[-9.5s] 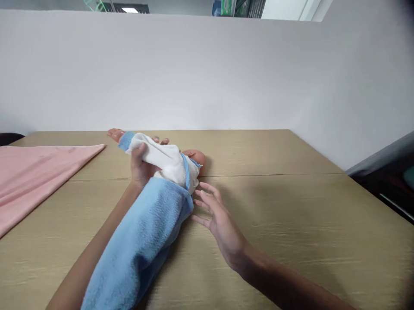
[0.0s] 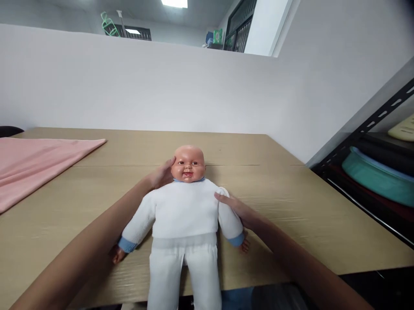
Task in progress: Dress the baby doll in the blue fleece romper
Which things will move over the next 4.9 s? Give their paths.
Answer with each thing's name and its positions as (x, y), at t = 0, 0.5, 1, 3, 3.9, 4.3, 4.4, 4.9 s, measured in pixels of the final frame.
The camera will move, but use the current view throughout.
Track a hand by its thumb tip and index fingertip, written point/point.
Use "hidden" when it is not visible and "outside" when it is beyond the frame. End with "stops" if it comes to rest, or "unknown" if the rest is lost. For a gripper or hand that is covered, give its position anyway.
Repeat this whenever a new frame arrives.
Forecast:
baby doll in white top: (185, 228) (189, 197) (191, 190) (187, 185) stops
blue fleece romper: (238, 300) hidden hidden outside outside (206, 301) (203, 297) (191, 307)
left hand: (175, 156)/(196, 166) (181, 149)/(194, 156) (185, 145)/(196, 151) (180, 283)/(167, 248) (201, 295)/(203, 289) (177, 288)/(180, 255) (177, 280)/(183, 243) outside/(178, 267)
right hand: (213, 194)/(208, 197) (223, 188)/(223, 176) (222, 192)/(222, 177) (255, 304)/(249, 298) outside (237, 279)/(247, 270) (230, 272)/(231, 246) (200, 254)/(188, 240)

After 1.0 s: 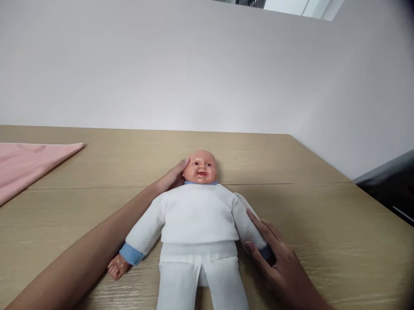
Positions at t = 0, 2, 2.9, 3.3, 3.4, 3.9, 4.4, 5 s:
baby doll in white top: (199, 234) (197, 257) stops
left hand: (189, 158)/(205, 165) outside unknown
right hand: (248, 241)/(247, 212) outside unknown

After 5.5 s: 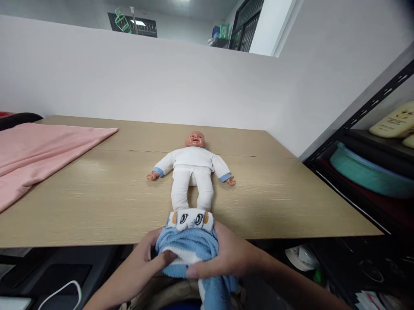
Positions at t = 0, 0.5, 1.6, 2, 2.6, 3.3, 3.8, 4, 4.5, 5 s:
blue fleece romper: (193, 250) (190, 244) (191, 203) (193, 204) (204, 211) (198, 211) (202, 198) (207, 197) (213, 216) (214, 220)
left hand: (178, 245)/(180, 234) (174, 235)/(176, 230) (172, 198)/(172, 197) (169, 196)/(173, 194) (198, 202)/(200, 191) (197, 203)/(202, 197) (197, 209)/(201, 205) (203, 201)/(206, 195) (207, 208)/(209, 200) (209, 213)/(211, 198)
right hand: (187, 279)/(175, 226) (197, 232)/(189, 216) (187, 207)/(189, 193) (201, 202)/(199, 196) (207, 197)/(208, 200) (212, 226)/(197, 216) unknown

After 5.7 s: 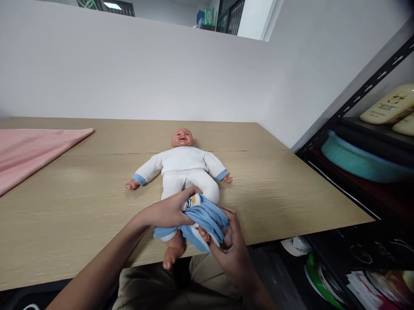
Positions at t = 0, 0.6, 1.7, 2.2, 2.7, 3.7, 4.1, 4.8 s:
baby doll in white top: (184, 170) (184, 170) (184, 170) (184, 166) (188, 172) (186, 159) (188, 164) (192, 164)
blue fleece romper: (205, 220) (202, 208) (187, 194) (186, 188) (190, 191) (186, 177) (188, 181) (193, 182)
left hand: (197, 221)/(203, 202) (205, 221)/(199, 207) (167, 179)/(164, 178) (166, 177)/(167, 177) (168, 170)/(171, 168) (175, 153)/(175, 157) (171, 161)/(172, 167) (171, 160)/(174, 165)

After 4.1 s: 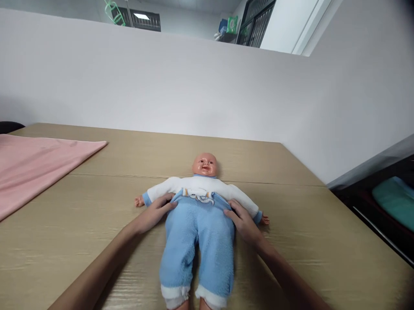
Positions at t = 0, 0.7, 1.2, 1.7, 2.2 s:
left hand: (181, 202)/(181, 205) (181, 201)/(184, 203) (179, 194)/(183, 198) (175, 195)/(176, 196) (176, 199)/(180, 201)
right hand: (222, 208)/(223, 212) (233, 202)/(231, 207) (215, 194)/(215, 195) (181, 177)/(179, 176) (168, 192)/(159, 189)

